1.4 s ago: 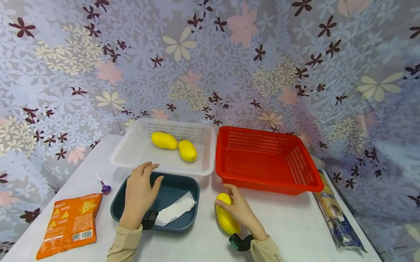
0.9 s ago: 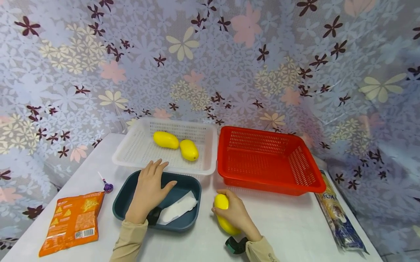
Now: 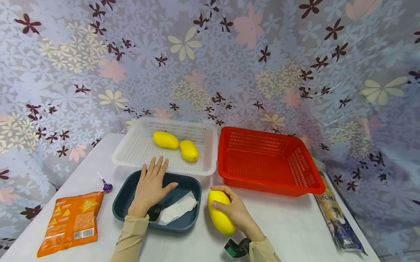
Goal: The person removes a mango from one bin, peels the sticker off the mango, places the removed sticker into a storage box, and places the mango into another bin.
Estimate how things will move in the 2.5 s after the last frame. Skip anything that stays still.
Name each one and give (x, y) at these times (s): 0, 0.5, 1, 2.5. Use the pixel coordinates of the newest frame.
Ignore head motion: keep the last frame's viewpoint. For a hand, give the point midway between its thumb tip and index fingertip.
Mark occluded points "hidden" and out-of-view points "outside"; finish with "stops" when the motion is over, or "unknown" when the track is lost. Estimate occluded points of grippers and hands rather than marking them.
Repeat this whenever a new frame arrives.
yellow mango: (221, 212) (215, 182) (203, 154) (190, 147)
right hand: (216, 193) (213, 163) (213, 137) (196, 140)

